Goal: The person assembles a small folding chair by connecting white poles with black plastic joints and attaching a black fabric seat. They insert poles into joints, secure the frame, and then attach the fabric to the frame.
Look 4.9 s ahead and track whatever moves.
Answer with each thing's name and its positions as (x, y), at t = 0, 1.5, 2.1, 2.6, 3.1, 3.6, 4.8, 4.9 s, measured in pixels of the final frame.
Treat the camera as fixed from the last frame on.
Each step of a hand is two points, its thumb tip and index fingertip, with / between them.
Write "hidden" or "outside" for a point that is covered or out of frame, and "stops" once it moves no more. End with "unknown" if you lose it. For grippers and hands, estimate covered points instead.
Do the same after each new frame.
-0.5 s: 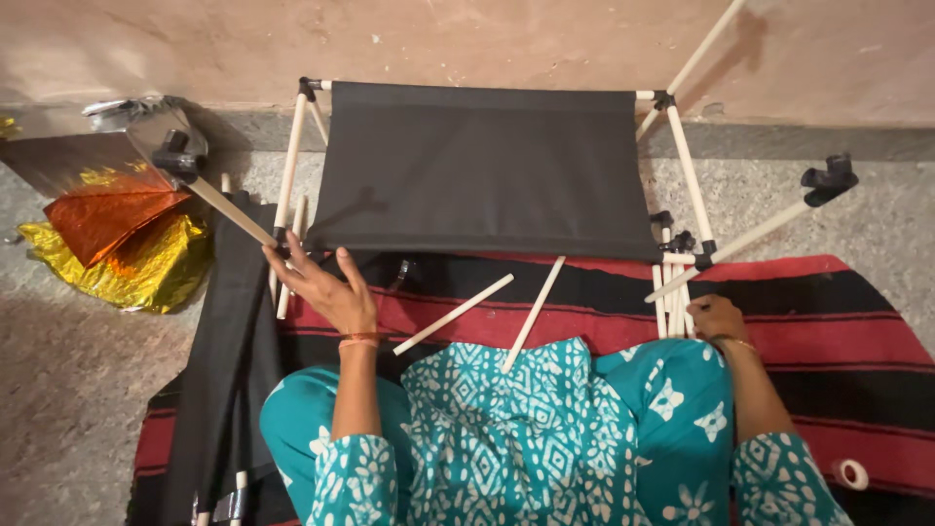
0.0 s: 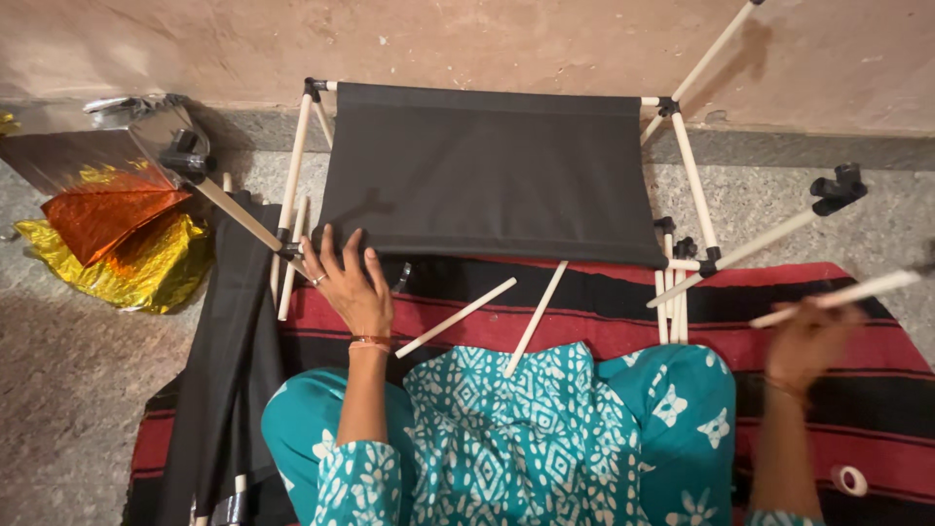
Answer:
white pole with black joint: (844, 295) (289, 36) stops
left hand: (369, 250)/(358, 233) (372, 248)/(372, 242) (370, 249)/(370, 238) (369, 252)/(369, 239) (368, 253)/(367, 237) (368, 250)/(365, 234) (287, 320)/(260, 306) (259, 348)/(214, 338)
right hand: (813, 302)/(828, 298) (280, 53)/(277, 37) (276, 48)/(269, 36) (283, 52)/(278, 37) (287, 57)/(280, 44) (285, 60)/(282, 38) (535, 235)/(532, 232) (537, 235)/(535, 234)

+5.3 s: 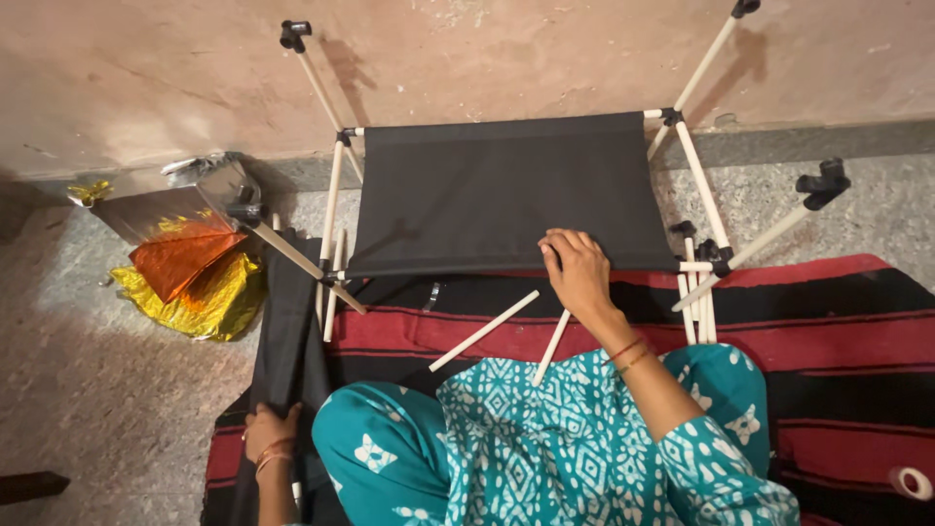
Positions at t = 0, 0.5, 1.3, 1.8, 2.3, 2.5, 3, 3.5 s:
black fabric panel with white poles: (286, 358) (249, 354) (170, 339) (489, 214) (515, 278) (519, 288) (484, 276) (476, 195)
left hand: (304, 400)/(264, 407) (222, 384)/(208, 408) (86, 352)/(128, 334) (488, 208)/(529, 200) (475, 307)/(497, 292) (476, 324)/(473, 308) (456, 318)/(461, 299) (505, 283)/(499, 279)
right hand: (545, 246)/(545, 246) (546, 247)/(544, 246) (538, 259)/(540, 243) (600, 357)/(571, 343) (633, 351)/(633, 318) (648, 341)/(650, 310) (607, 261)/(611, 231) (612, 178)/(624, 145)

